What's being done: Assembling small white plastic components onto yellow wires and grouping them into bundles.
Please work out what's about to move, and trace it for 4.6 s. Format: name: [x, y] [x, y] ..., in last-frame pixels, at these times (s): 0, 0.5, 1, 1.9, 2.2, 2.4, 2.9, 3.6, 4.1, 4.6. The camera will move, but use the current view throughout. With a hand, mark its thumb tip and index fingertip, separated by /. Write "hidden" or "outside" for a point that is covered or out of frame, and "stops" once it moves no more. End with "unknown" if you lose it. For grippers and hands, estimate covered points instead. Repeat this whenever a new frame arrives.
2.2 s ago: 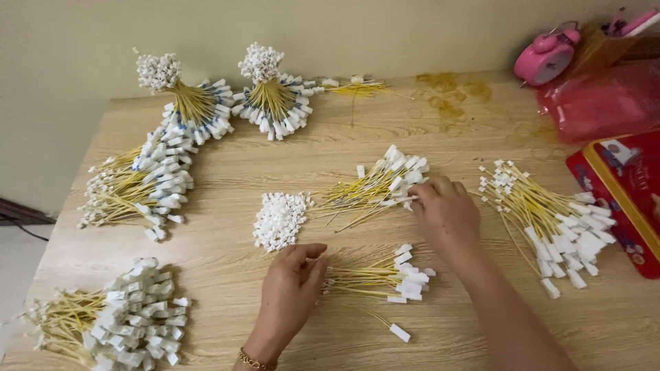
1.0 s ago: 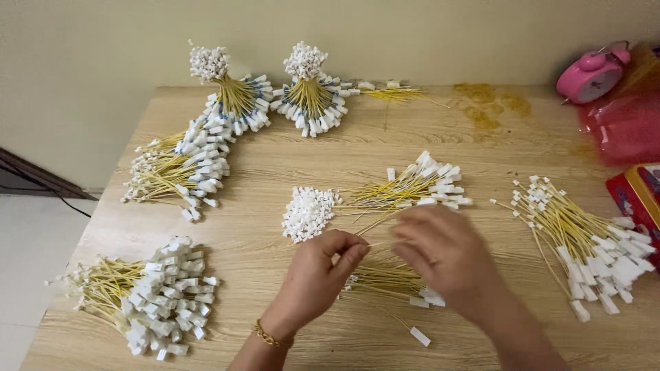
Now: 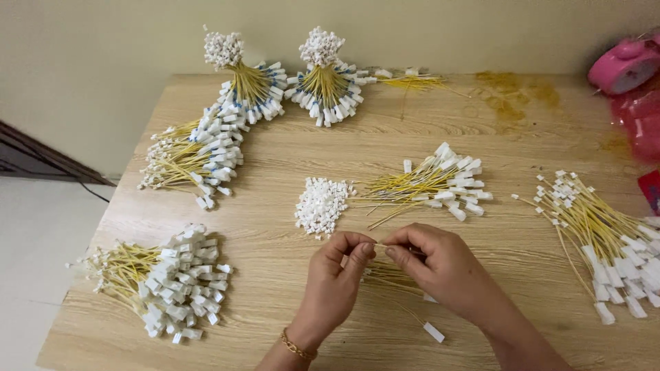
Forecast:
yellow wire with white plug: [388, 246] [389, 263] [410, 255] [417, 258] [416, 258] [416, 259] [414, 261] hidden hidden hidden
yellow wire with white plug: hidden hidden hidden hidden hidden hidden hidden [420, 201] [438, 200] [427, 210]
left hand: [370, 248]/[373, 247] [365, 264]/[367, 263] [318, 241]/[314, 236] [376, 257]/[383, 249] [375, 258]/[381, 250] [376, 258]/[383, 253] [376, 260]/[382, 253] [367, 254]/[366, 242] [428, 221]/[426, 189] [383, 223]/[381, 221]
right hand: [390, 252]/[388, 248] [387, 268]/[386, 264] [395, 257]/[399, 258] [399, 258]/[401, 259] [398, 262]/[402, 256] [396, 262]/[401, 255] [395, 261]/[402, 256] [442, 200]/[442, 187] [453, 210]/[458, 188] [487, 204]/[483, 191]

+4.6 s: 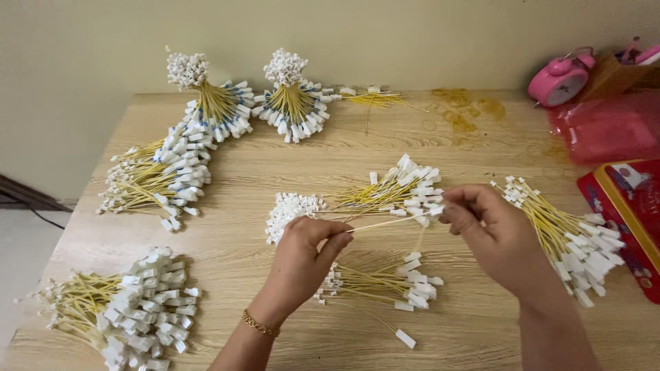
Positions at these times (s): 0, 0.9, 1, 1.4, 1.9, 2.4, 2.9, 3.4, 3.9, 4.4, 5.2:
yellow wire with white plug: [392, 222] [369, 244] [369, 245] [378, 241] [373, 243] [370, 243] [365, 252] [382, 248] [378, 245] [380, 247] [382, 250]
left hand: [351, 236]/[349, 234] [348, 248]/[352, 241] [348, 247]/[350, 241] [339, 246]/[343, 238] [344, 247]/[348, 248] [343, 248]/[344, 247] [336, 253]/[341, 255] [289, 248]/[291, 245] [316, 241]/[304, 241] [322, 239]/[318, 237] [343, 254]/[347, 243]
right hand: [446, 213]/[442, 201] [360, 248]/[363, 241] [359, 249]/[362, 241] [367, 243]/[369, 242] [362, 245]/[368, 246] [361, 246]/[366, 244] [352, 254]/[358, 254] [367, 253]/[373, 253] stops

